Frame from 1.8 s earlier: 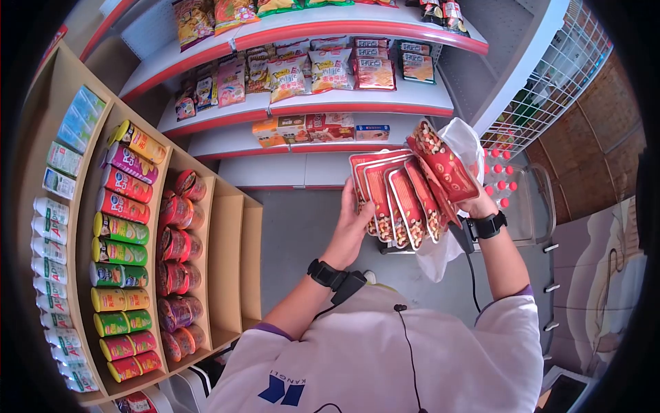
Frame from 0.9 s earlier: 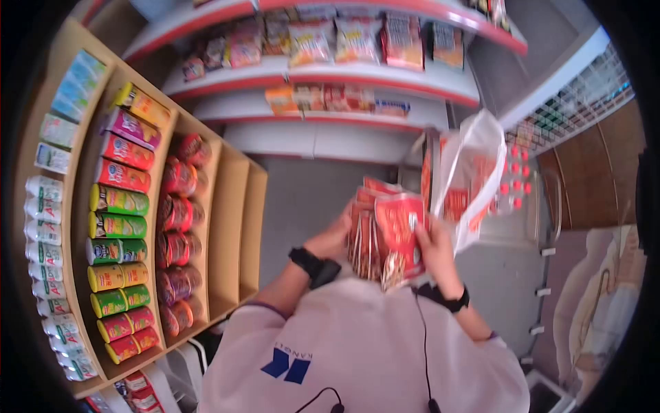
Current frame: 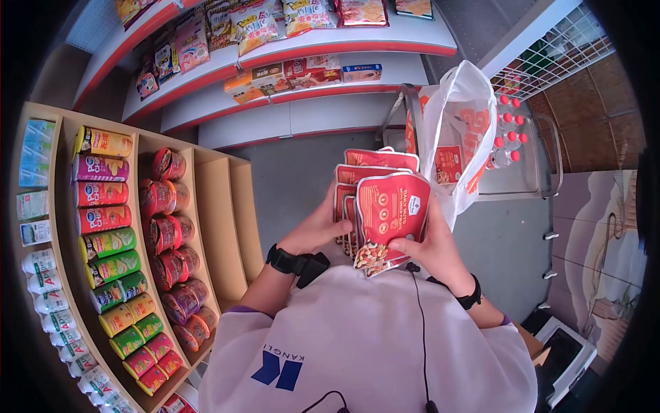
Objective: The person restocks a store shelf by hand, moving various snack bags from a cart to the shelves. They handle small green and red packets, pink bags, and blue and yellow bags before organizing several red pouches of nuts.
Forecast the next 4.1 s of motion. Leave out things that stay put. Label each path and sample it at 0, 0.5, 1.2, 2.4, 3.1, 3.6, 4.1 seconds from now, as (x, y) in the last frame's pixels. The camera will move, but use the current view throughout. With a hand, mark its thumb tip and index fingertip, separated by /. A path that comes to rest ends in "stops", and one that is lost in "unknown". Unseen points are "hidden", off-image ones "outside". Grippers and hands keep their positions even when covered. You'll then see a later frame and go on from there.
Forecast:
stack of red nut pouches: (382, 212) (374, 213) (380, 216) (376, 219) (367, 217) (353, 221) (352, 221)
left hand: (352, 225)/(348, 172) (344, 203)/(357, 190) (361, 243)/(339, 176) (334, 217)/(356, 184) (339, 208)/(350, 189) (339, 248)/(344, 206) (338, 243)/(337, 206)
right hand: (389, 245)/(416, 178) (390, 243)/(410, 177) (399, 238)/(409, 192) (385, 235)/(412, 182) (378, 238)/(403, 180) (398, 236)/(404, 184) (420, 194)/(414, 173)

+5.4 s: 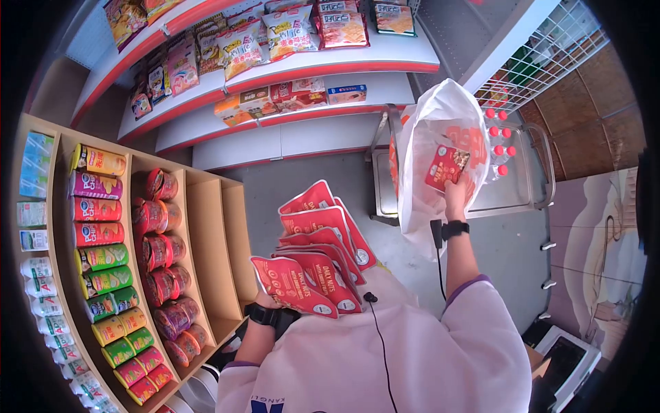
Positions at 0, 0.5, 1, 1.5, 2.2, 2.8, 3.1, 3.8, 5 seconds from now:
stack of red nut pouches: (315, 256) (332, 238) (282, 216) (267, 215) (268, 220) (263, 229) (265, 225) (293, 229) hidden
red nut pouch: (447, 167) (427, 188) (296, 243) (261, 243) (266, 232) (268, 242) (271, 242) (286, 233) hidden
left hand: (295, 281)/(291, 250) (311, 280)/(310, 244) (291, 250)/(288, 219) (263, 233)/(262, 210) (259, 232)/(259, 212) (258, 247)/(259, 214) (259, 251)/(272, 226) (260, 246)/(279, 232) unknown
right hand: (447, 181)/(452, 172) (448, 207)/(442, 187) (334, 263)/(335, 211) (305, 241)/(296, 194) (290, 252)/(281, 212) (302, 252)/(296, 206) (303, 252)/(301, 201) (466, 181)/(491, 172) (407, 184)/(429, 167)

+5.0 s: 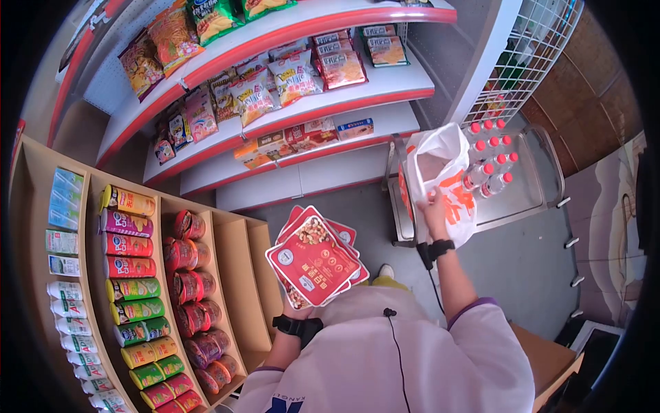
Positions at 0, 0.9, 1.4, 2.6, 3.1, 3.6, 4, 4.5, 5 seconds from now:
stack of red nut pouches: hidden hidden hidden hidden (324, 204) (305, 204) (330, 212) (342, 227) (329, 238)
red nut pouch: hidden hidden hidden hidden (340, 207) (318, 207) (336, 219) (355, 236) (357, 247)
white plastic bag with orange print: (441, 181) (457, 306) (435, 268) hidden hidden hidden hidden hidden hidden
right hand: (418, 206)/(436, 187) (477, 327)/(478, 325) (444, 251)/(444, 250) (417, 268)/(412, 270) (369, 219)/(374, 191) (351, 210)/(357, 199) (372, 221)/(377, 197) (384, 229)/(386, 219) (387, 238)/(382, 229)

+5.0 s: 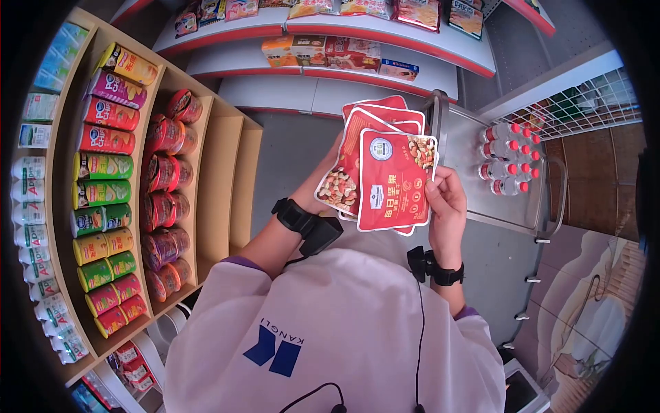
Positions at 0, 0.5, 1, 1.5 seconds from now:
stack of red nut pouches: (369, 157) (372, 160) (397, 162) (401, 171)
red nut pouch: (395, 180) (396, 188) (417, 208) (418, 209)
left hand: (346, 143)/(362, 132) (350, 150)/(363, 137) (390, 173)/(379, 139) (394, 176)/(391, 149)
right hand: (431, 182)/(428, 171) (426, 185)/(431, 168) (444, 201)/(443, 192) (450, 205)/(443, 202)

